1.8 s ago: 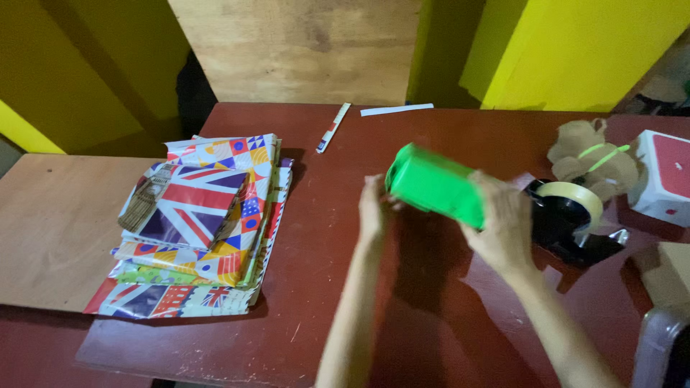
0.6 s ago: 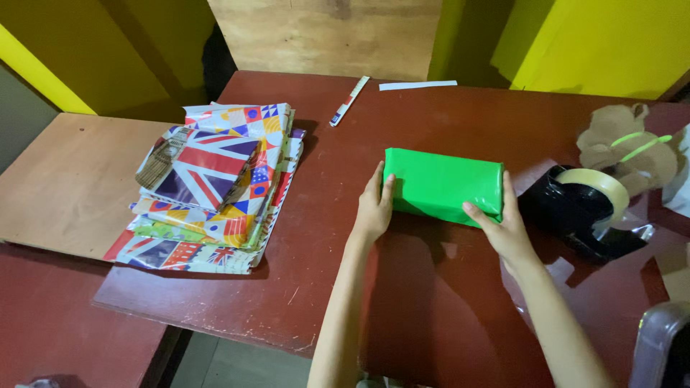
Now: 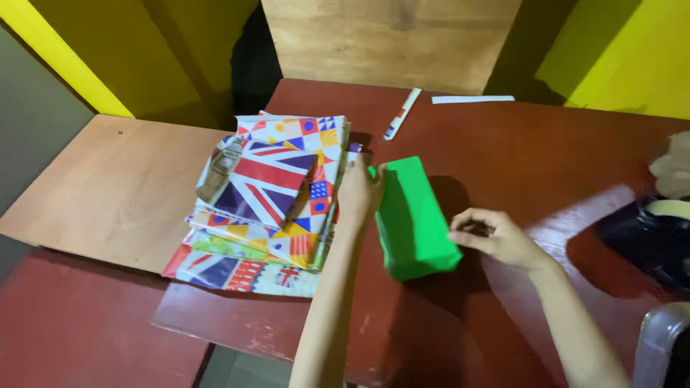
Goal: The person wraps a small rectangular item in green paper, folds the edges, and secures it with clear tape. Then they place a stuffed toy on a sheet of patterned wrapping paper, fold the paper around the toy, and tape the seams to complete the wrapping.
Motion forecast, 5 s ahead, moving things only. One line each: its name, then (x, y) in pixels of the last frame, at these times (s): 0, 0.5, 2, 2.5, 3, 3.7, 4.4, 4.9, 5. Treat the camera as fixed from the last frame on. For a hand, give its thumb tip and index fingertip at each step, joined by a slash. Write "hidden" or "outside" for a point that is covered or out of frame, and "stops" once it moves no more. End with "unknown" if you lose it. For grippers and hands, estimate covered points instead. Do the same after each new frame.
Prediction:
green wrapped box: (415, 219) (401, 230) (401, 230) (401, 230) (401, 230) (401, 230) (401, 230) (399, 202) (408, 176)
narrow patterned paper strip: (402, 114) (402, 114) (405, 119) (407, 119) (414, 121) (405, 87) (467, 133) (362, 141) (370, 140)
wider white-backed patterned paper strip: (472, 99) (472, 99) (472, 99) (473, 110) (449, 118) (469, 115) (455, 135) (331, 136) (338, 132)
left hand: (383, 166)/(367, 158) (380, 150)/(376, 145) (391, 162)/(393, 152) (394, 161)/(396, 151) (392, 153)/(394, 148) (397, 135)/(393, 138) (414, 179)/(416, 169) (338, 170)/(334, 172) (338, 168)/(334, 169)
right hand: (455, 237)/(452, 233) (449, 185)/(456, 162) (439, 150)/(446, 133) (441, 138)/(450, 117) (442, 147)/(439, 137) (470, 150)/(472, 148) (429, 175)/(430, 169) (393, 256)/(397, 175) (409, 230)/(415, 167)

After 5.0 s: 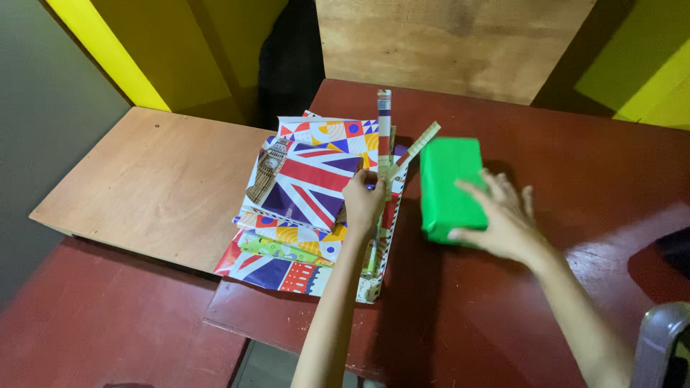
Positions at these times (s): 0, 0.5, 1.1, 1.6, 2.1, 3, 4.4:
green wrapped box: (452, 189) (457, 139) (440, 106) stops
narrow patterned paper strip: (413, 151) (398, 144) (424, 123) (423, 148) (394, 188) hidden hidden
wider white-backed patterned paper strip: (385, 143) (383, 136) (408, 128) (413, 169) (405, 192) (403, 213) (398, 226)
Union Jack and landmarks wrapping sheet: (305, 183) (305, 183) (305, 183) (305, 183) (305, 183) (305, 183) (478, 146)
stack of colourful folded wrapping papers: (321, 212) (321, 212) (321, 212) (318, 210) (315, 210) (322, 208) (321, 195)
left hand: (382, 177)/(376, 178) (377, 169)/(373, 168) (398, 167)/(393, 162) (386, 194)/(371, 186) (379, 203)/(368, 203) (381, 193)/(381, 191) (392, 155)/(388, 128)
right hand: (452, 242)/(460, 181) (454, 178)/(469, 153) (436, 151)/(425, 148) (415, 177)/(414, 177) (403, 196)/(409, 189) (409, 195)/(403, 184) (553, 135)/(534, 129)

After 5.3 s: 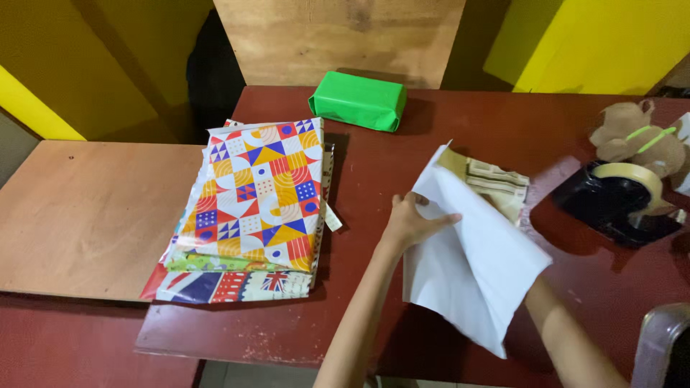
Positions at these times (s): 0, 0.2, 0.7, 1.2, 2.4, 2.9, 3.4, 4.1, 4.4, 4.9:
Union Jack and landmarks wrapping sheet: (474, 248) (474, 252) (462, 251) (462, 257) (464, 251) stops
brown plush capybara toy: (638, 138) (638, 138) (638, 138) (638, 138) (638, 138) (638, 138) (638, 138) (638, 138) (631, 140) (634, 100)
left hand: (457, 222)/(421, 200) (469, 226)/(414, 195) (388, 240)/(368, 204) (471, 253)/(450, 221) (477, 255)/(449, 217) (474, 247)/(447, 212) (526, 181)/(502, 141) (533, 153)/(516, 145) (523, 162)/(510, 147) (473, 178)/(473, 173)
right hand: (466, 223)/(475, 208) (451, 228)/(455, 219) (546, 243)/(568, 212) (497, 259)/(503, 223) (503, 261)/(526, 219) (499, 254)/(513, 220) outside (609, 177)/(650, 137) (608, 183)/(639, 142) (609, 145)/(649, 98)

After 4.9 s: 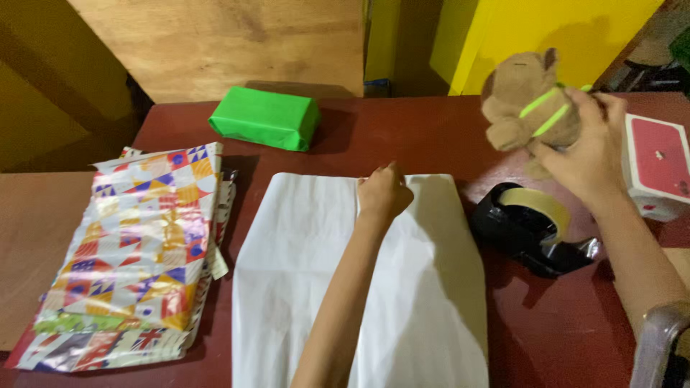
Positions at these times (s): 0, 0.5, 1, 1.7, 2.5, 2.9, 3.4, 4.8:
Union Jack and landmarks wrapping sheet: (361, 286) (361, 286) (361, 286) (361, 286) (361, 286) (364, 287) (374, 297) (365, 287)
brown plush capybara toy: (534, 108) (394, 210) (333, 293) (319, 280) (332, 259) (326, 262) (352, 258) (331, 256)
left hand: (396, 189)/(400, 183) (348, 269)/(354, 232) (335, 286)/(315, 237) (328, 287)/(305, 242) (283, 254)/(264, 232) (274, 236)/(251, 216) (309, 233)/(317, 204) (264, 258)/(250, 209)
right hand: (534, 151)/(574, 97) (417, 222)/(450, 176) (356, 292)/(406, 245) (341, 275)/(390, 225) (394, 268)/(365, 205) (351, 262)/(354, 211) (367, 259)/(361, 210) (337, 257)/(371, 213)

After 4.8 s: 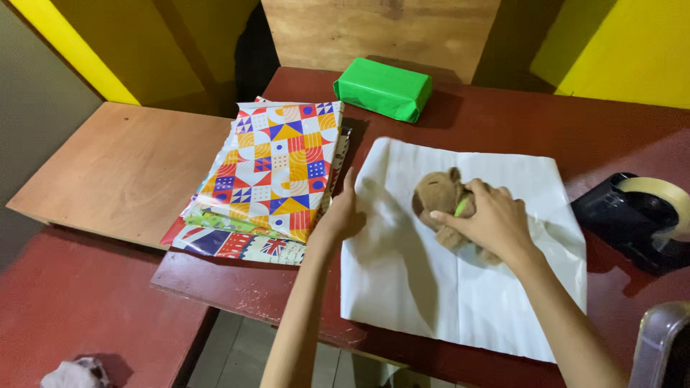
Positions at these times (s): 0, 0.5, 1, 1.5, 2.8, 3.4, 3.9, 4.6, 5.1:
Union Jack and landmarks wrapping sheet: (461, 253) (464, 251) (464, 251) (481, 248) (488, 243) (493, 237) (490, 236) (504, 233) (479, 233)
brown plush capybara toy: (455, 209) (455, 211) (455, 210) (460, 211) (485, 206) (490, 202) (492, 200) (489, 200) hidden
left hand: (361, 215)/(352, 171) (433, 249)/(415, 206) (381, 218)/(359, 187) (399, 197)/(383, 169) (472, 187)/(471, 163) (489, 237)/(469, 173) (493, 266)/(478, 176) (482, 233)/(478, 179) (478, 241)/(457, 164)
right hand: (438, 222)/(472, 190) (452, 200)/(468, 163) (450, 221)/(447, 187) (452, 226)/(450, 189) (481, 220)/(481, 199) (488, 219)/(489, 200) (528, 212)/(533, 203) (570, 215)/(568, 215) (479, 205)/(487, 200)

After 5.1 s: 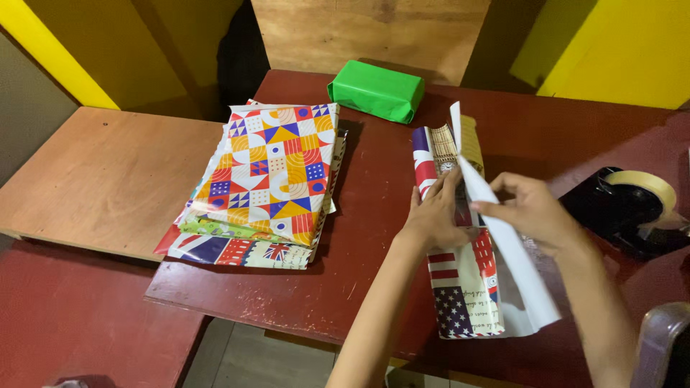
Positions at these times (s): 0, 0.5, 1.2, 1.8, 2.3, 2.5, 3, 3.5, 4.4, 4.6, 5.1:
Union Jack and landmarks wrapping sheet: (477, 232) (458, 219) (475, 209) (471, 197) (466, 192) (463, 191) (455, 193) (455, 191) (468, 198) stops
left hand: (476, 240)/(453, 166) (470, 225)/(427, 167) (461, 218)/(414, 169) (412, 200)/(395, 184) (389, 157)/(387, 169) (390, 171)/(390, 173) (399, 196)/(377, 183) (462, 200)/(447, 157) (437, 223)/(470, 198) (451, 224)/(467, 196) (451, 223)/(469, 194)
right hand: (477, 204)/(484, 199) (463, 227)/(455, 204) (487, 230)/(474, 215) (479, 237)/(482, 221) (486, 226)/(487, 218) (491, 226)/(489, 211) (467, 200)/(462, 181) (469, 205)/(464, 171) (480, 169)/(481, 156) (459, 184)/(465, 155) (515, 154)/(519, 127)

